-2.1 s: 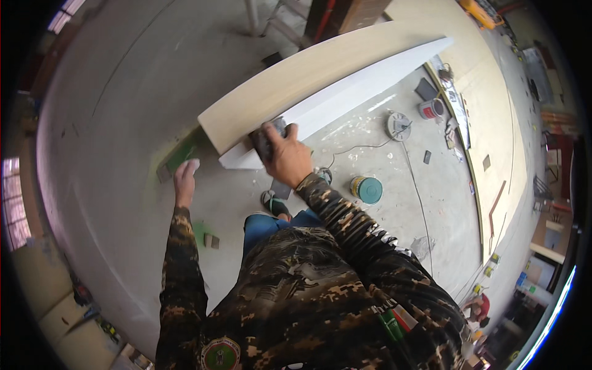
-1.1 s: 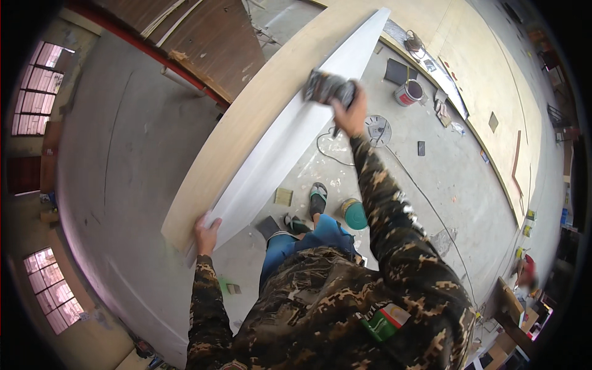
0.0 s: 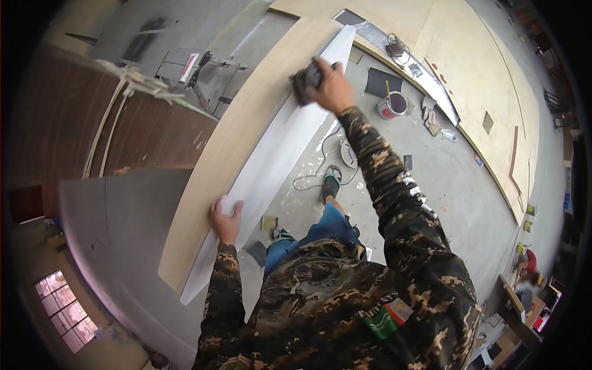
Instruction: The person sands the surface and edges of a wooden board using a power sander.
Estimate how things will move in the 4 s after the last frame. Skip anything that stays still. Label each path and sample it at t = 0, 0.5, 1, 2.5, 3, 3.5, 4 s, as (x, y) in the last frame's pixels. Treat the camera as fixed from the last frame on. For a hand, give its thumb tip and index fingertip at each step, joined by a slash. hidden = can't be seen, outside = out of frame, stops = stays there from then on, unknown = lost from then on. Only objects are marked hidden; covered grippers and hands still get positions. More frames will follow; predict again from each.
grey and orange corded power sander: (309, 81) (348, 64) (281, 157) (317, 109) (363, 28) (299, 76) (254, 141)
left hand: (240, 203)/(224, 197) (244, 197)/(229, 190) (243, 200)/(229, 191) (261, 146)/(252, 147) (260, 147)/(252, 147) (261, 154)/(259, 152) (220, 218)/(219, 217)
right hand: (311, 88)/(316, 59) (355, 69)/(373, 61) (288, 176)/(292, 147) (322, 122)/(338, 106) (372, 30)/(377, 20) (303, 85)/(294, 59) (257, 145)/(241, 133)

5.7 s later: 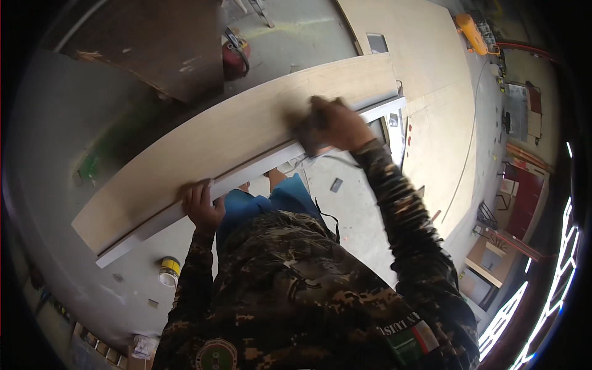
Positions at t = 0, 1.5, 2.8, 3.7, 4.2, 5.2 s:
grey and orange corded power sander: (312, 128) (306, 157) (293, 166) (353, 138) (295, 185) (374, 216)
left hand: (222, 192)/(210, 182) (228, 210)/(222, 199) (223, 206)/(215, 196) (221, 200)/(211, 190) (217, 193)/(206, 179) (302, 111)/(302, 94)
right hand: (314, 129)/(313, 101) (300, 158)/(305, 139) (292, 188)/(290, 158) (352, 145)/(367, 122) (294, 210)/(292, 184) (374, 222)/(389, 214)

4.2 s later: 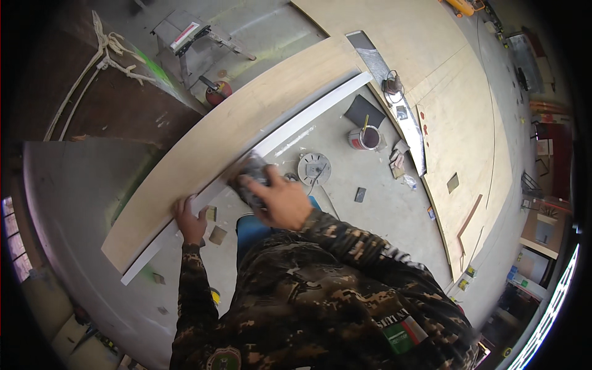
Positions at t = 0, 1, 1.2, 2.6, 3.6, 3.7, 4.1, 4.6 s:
grey and orange corded power sander: (250, 179) (382, 207) (379, 197) (352, 166) (326, 109) (315, 107) (306, 121) (268, 139)
left hand: (206, 207)/(194, 196) (267, 114)/(261, 98) (253, 125)/(247, 111) (233, 181)/(237, 156) (249, 198)/(253, 175) (249, 197)/(253, 175) (251, 199)/(256, 175) (248, 199)/(245, 187)
right hand: (259, 207)/(243, 178) (383, 215)/(400, 201) (380, 205)/(397, 189) (359, 173)/(373, 143) (336, 110)/(334, 77) (324, 105)/(321, 74) (312, 119)/(307, 92) (263, 143)/(264, 125)

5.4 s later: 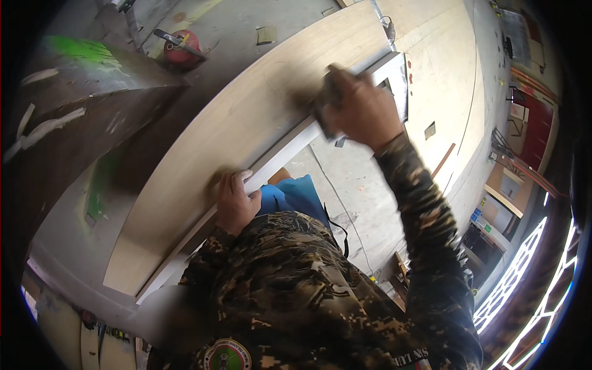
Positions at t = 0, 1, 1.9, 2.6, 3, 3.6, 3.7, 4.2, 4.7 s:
grey and orange corded power sander: (333, 105) (376, 83) (404, 105) (351, 203) (347, 207) (347, 200) (348, 198) (365, 189) (367, 190)
left hand: (253, 188)/(247, 171) (253, 183)/(236, 158) (251, 179)/(235, 152) (219, 153)/(217, 128) (194, 132)/(205, 107) (155, 170)/(152, 152) (144, 188)/(141, 171) (130, 225)/(112, 223) (126, 264)/(110, 263)
right hand: (330, 101)/(333, 69) (377, 84)/(394, 58) (407, 104)/(431, 94) (355, 201)/(370, 200) (349, 207)/(362, 208) (352, 201)/(364, 202) (353, 199)/(364, 200) (358, 194)/(376, 192) (366, 201)/(383, 197)

